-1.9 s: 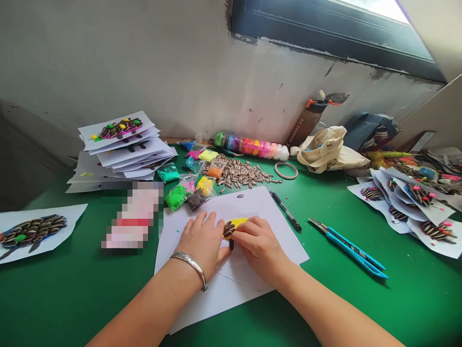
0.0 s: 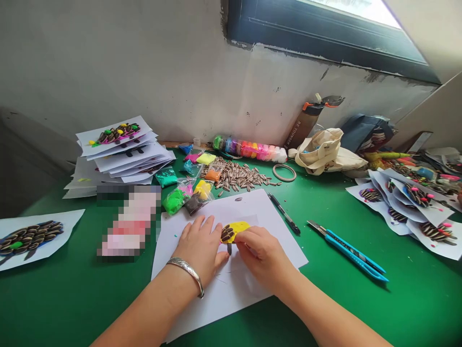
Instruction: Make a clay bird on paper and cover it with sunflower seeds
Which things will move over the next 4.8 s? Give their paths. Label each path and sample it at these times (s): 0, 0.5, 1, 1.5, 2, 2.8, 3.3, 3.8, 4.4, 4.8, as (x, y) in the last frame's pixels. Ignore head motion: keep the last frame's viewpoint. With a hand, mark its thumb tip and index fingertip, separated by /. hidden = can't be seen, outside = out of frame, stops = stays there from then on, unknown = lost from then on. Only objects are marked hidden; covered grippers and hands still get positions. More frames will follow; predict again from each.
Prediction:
left hand: (224, 251)/(221, 227) (224, 251)/(221, 227) (223, 251)/(221, 227) (223, 251)/(222, 228) (223, 251)/(222, 228) (222, 234)/(221, 222) (223, 237)/(221, 224) (226, 237)/(221, 221) (227, 254)/(220, 225) (233, 256)/(220, 224)
right hand: (243, 242)/(234, 246) (240, 238)/(233, 242) (237, 239)/(231, 246) (241, 235)/(229, 232) (241, 237)/(233, 238) (247, 232)/(240, 235) (244, 237)/(238, 239) (246, 236)/(240, 238) (246, 239)/(239, 239) (243, 242)/(233, 238)

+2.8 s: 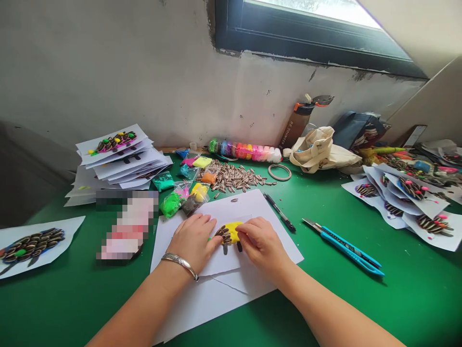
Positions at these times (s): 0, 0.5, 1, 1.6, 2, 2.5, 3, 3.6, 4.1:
striped sunflower seed: (234, 200) (234, 200) (234, 200) (234, 200) (234, 200) (234, 200) (234, 200) (237, 206) (240, 212)
left hand: (218, 236)/(217, 224) (219, 238)/(218, 226) (222, 239)/(218, 223) (223, 255)/(216, 226) (229, 256)/(217, 226) (225, 259)/(216, 228) (223, 258)/(216, 228) (219, 247)/(212, 224) (223, 238)/(218, 227)
right hand: (242, 232)/(235, 235) (240, 237)/(234, 240) (241, 237)/(235, 239) (241, 239)/(234, 240) (238, 242)/(228, 238) (231, 242)/(222, 237) (229, 249)/(220, 240) (237, 203)/(234, 207) (245, 211)/(238, 211)

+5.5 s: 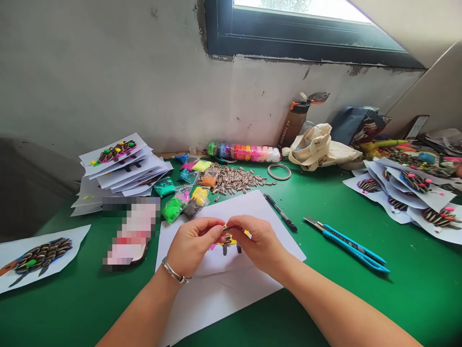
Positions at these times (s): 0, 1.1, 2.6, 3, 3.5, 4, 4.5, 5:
left hand: (226, 227)/(226, 226) (220, 234)/(224, 237) (218, 231)/(222, 237) (219, 236)/(223, 238) (221, 237)/(222, 240) (218, 237)/(220, 239) (219, 240)/(222, 235) (220, 242)/(222, 236)
right hand: (234, 229)/(226, 235) (236, 223)/(231, 228) (234, 224)/(228, 228) (232, 225)/(231, 233) (231, 227)/(229, 236) (236, 228)/(236, 235) stops

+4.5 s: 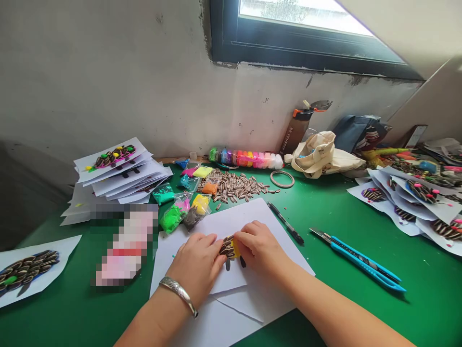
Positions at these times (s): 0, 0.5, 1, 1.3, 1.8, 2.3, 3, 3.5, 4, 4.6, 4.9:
left hand: (222, 253)/(224, 247) (222, 256)/(224, 248) (221, 255)/(222, 250) (220, 252)/(220, 258) (220, 255)/(218, 265) (213, 252)/(217, 260) (215, 260)/(216, 265) (217, 269)/(215, 267) (217, 259)/(216, 255) (223, 254)/(225, 246) (223, 251)/(226, 242)
right hand: (239, 240)/(238, 248) (237, 242)/(237, 248) (248, 228)/(240, 225) (250, 197)/(249, 204) (251, 201)/(248, 204) (244, 240)/(239, 244) (246, 238)/(240, 243) (246, 238)/(240, 243) (246, 237)/(237, 240) (243, 235)/(239, 245) (246, 234)/(237, 236)

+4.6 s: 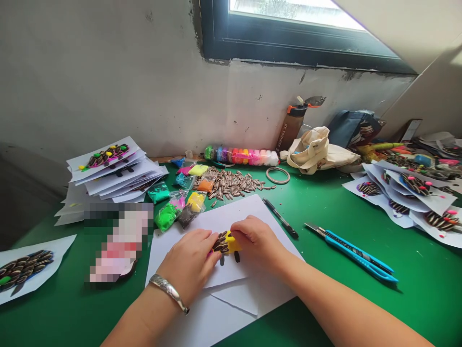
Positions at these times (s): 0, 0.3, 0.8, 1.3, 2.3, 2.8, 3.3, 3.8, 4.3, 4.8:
left hand: (217, 250)/(220, 242) (217, 248)/(221, 238) (218, 255)/(223, 238) (220, 251)/(224, 242) (219, 252)/(223, 241) (215, 248)/(216, 243) (211, 255)/(213, 258) (208, 257)/(208, 261) (212, 261)/(209, 261) (213, 260)/(213, 258)

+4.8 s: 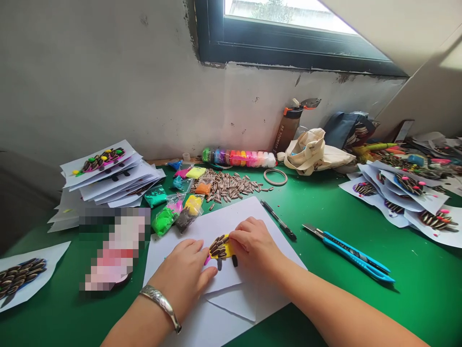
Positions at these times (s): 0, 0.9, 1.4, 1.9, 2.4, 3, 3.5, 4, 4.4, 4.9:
striped sunflower seed: hidden hidden hidden hidden (238, 240) (225, 243) stops
left hand: (211, 265)/(211, 263) (213, 272)/(214, 256) (213, 270)/(211, 260) (215, 272)/(212, 262) stops
right hand: (233, 239)/(231, 247) (231, 242)/(229, 249) (239, 204)/(236, 211) (227, 202)/(223, 204) (241, 236)/(238, 240) (236, 245)/(227, 247) (233, 243)/(226, 247) (233, 245)/(226, 246) (231, 244)/(232, 251) (235, 219)/(232, 226)

